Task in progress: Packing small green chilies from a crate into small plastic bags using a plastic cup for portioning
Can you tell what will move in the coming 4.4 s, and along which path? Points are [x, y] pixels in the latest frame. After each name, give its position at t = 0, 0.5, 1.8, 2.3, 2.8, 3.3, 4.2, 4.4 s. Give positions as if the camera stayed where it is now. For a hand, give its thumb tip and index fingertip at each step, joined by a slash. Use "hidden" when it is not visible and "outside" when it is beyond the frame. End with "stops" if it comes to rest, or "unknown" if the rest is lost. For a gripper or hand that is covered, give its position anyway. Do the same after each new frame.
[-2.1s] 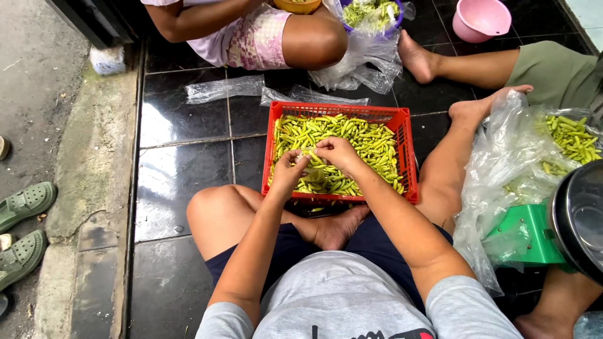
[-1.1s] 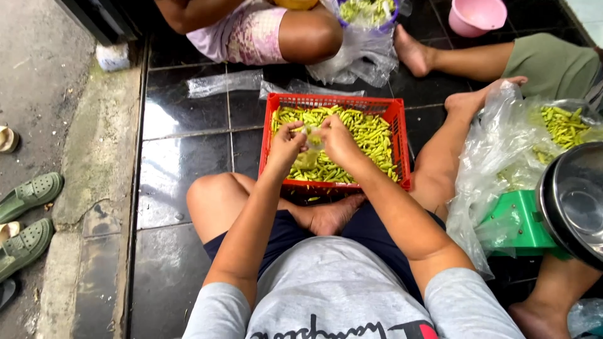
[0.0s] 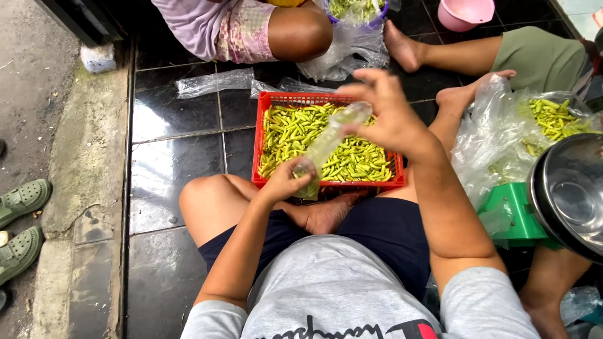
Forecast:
small clear plastic bag of chilies: [320, 153] [319, 169] [326, 208] [321, 184] [315, 193] [317, 193] [324, 209] [325, 209]
left hand: [309, 177]/[312, 170] [313, 199]/[312, 188] [323, 219]/[338, 174] [316, 192]/[296, 146] [312, 183]/[290, 144] [320, 194]/[323, 174] [318, 197]/[309, 169] [318, 189]/[311, 161]
right hand: [344, 124]/[340, 94] [428, 73]/[425, 65] [321, 189]/[324, 187] [316, 179]/[314, 178] [324, 191]/[318, 180] [319, 187]/[322, 183] [330, 216]/[318, 185] [328, 218]/[319, 196]

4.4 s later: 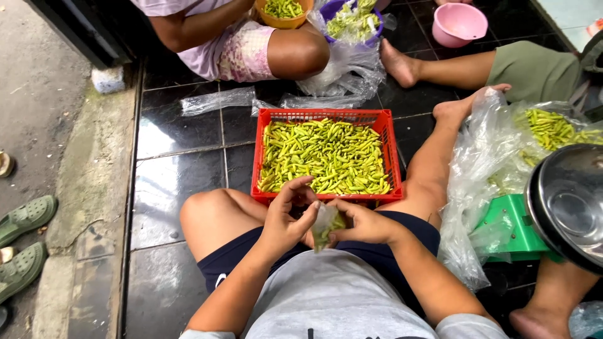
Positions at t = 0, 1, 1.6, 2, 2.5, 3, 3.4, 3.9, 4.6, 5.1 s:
small clear plastic bag: hidden hidden [434, 186] [385, 207] [345, 186] [354, 174] [335, 193] [352, 182] [323, 188] [337, 196]
left hand: [317, 205]/[310, 178] [285, 209]/[284, 194] [307, 213]/[306, 197] [334, 216]/[333, 199] [260, 177]/[261, 167] [346, 210]/[338, 204] [345, 213]/[341, 209] [338, 209]/[340, 204] [332, 215]/[330, 208] [328, 209]/[325, 188]
right hand: [328, 233]/[320, 211] [439, 185]/[462, 180] [477, 172]/[474, 167] [437, 179]/[431, 180] [422, 187]/[423, 181] [357, 205]/[355, 196] [352, 214]/[349, 208] [363, 206]/[361, 199] [346, 210]/[345, 207] [343, 208]/[343, 197]

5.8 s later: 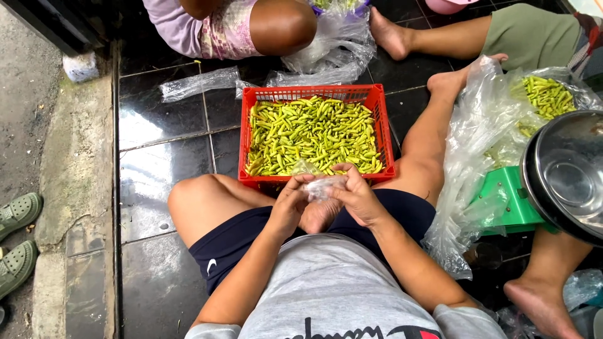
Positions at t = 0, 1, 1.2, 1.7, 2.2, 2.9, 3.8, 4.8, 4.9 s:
small clear plastic bag: [318, 185] [313, 155] [291, 143] [288, 139] [288, 138] [289, 137] [283, 140] stops
handful of green chilies: hidden hidden hidden hidden [308, 120] [300, 118] [279, 126] [276, 128] [276, 129]
left hand: [310, 193]/[313, 175] [313, 172]/[311, 128] [308, 157]/[302, 133] [300, 150]/[285, 129] [300, 148]/[285, 126] [300, 147]/[284, 125] [299, 144]/[278, 122] [297, 143]/[271, 118] [298, 143]/[271, 118]
right hand: [326, 191]/[333, 169] [318, 163]/[312, 148] [302, 142]/[296, 136] [305, 114]/[330, 98] [298, 128]/[309, 111] [304, 123]/[295, 113] [291, 132]/[277, 120] [281, 131]/[267, 125] [283, 131]/[270, 125]

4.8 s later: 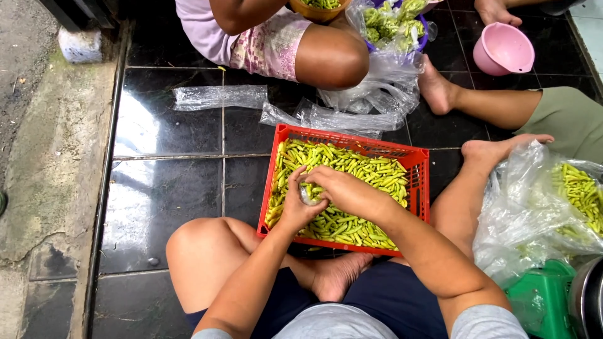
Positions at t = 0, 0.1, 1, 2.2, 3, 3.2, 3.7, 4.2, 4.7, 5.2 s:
small clear plastic bag: [310, 193] [310, 194] [311, 192] [321, 197] [323, 194] [318, 192] [311, 192] [316, 190] stops
handful of green chilies: hidden hidden hidden hidden hidden hidden hidden hidden [342, 189] [331, 180]
left hand: [328, 201]/[304, 167] [329, 201]/[304, 167] [329, 204]/[309, 180] [323, 203]/[316, 188] [311, 193]/[309, 184] [303, 188]/[303, 181] [306, 192]/[306, 183] [307, 189]/[304, 180] [307, 184]/[303, 176] [305, 180]/[302, 176]
right hand: [321, 196]/[305, 184] [322, 195]/[308, 184] [311, 187]/[312, 177] [325, 194]/[326, 185] [323, 193]/[331, 182] [328, 189]/[334, 175] [318, 195]/[314, 193] [323, 201]/[327, 176] [342, 195]/[340, 185] [334, 183]/[327, 173]

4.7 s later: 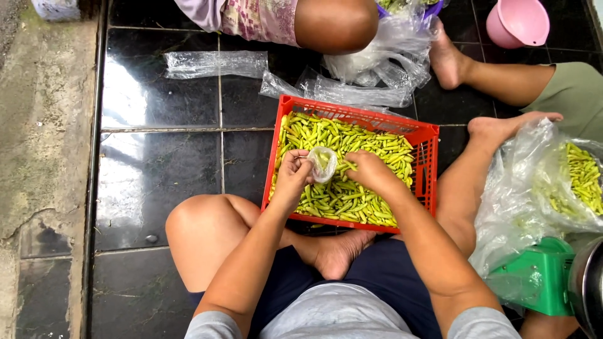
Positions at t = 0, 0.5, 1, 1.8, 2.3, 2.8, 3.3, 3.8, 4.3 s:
small clear plastic bag: [322, 164] [322, 163] [320, 169] [320, 166] [337, 165] [362, 166] [327, 189] [327, 219] [323, 200]
handful of green chilies: [348, 167] [339, 158] [321, 165] [323, 163] hidden hidden hidden hidden hidden
left hand: [312, 162]/[307, 153] [311, 158]/[308, 153] [309, 158]/[306, 156] [305, 157]/[303, 155] [321, 155]/[318, 145] [360, 156]/[357, 132] [322, 194]/[351, 211] [319, 194]/[336, 191] [331, 219]/[327, 225]
right hand: [347, 173]/[345, 163] [344, 162]/[336, 150] [334, 179]/[322, 159] [337, 163]/[333, 148] [364, 160]/[364, 148] [326, 179]/[322, 159] [324, 198]/[327, 183] [350, 255]/[334, 239] [355, 213]/[347, 217]

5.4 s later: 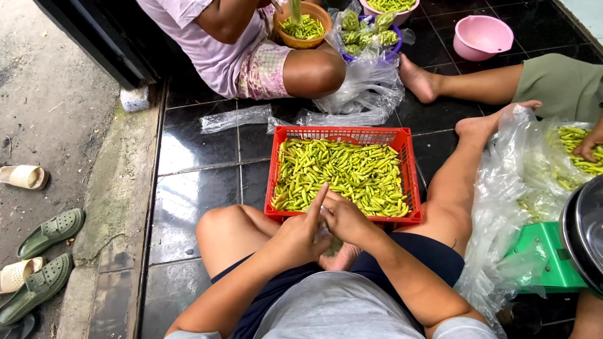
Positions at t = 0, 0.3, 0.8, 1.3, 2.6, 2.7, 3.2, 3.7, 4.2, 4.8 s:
small clear plastic bag: [327, 235] [324, 229] [333, 224] [327, 203] [302, 179] [301, 179] [300, 185] [299, 186] [304, 189] [323, 189]
left hand: [328, 240]/[326, 186] [322, 229]/[310, 184] [321, 247]/[322, 248] [324, 182]/[349, 192] [302, 183]/[292, 195] [300, 182]/[290, 195] [298, 182]/[289, 195] [298, 184]/[290, 192] [302, 184]/[301, 184] [323, 209]/[323, 203]
right hand: [320, 209]/[318, 209] [320, 210]/[318, 208] [350, 188]/[348, 182] [331, 237]/[332, 235] [371, 225]/[360, 211] [372, 234]/[358, 220] [373, 231]/[353, 218] [361, 234]/[356, 235] [367, 220]/[371, 190] [345, 210]/[342, 213]

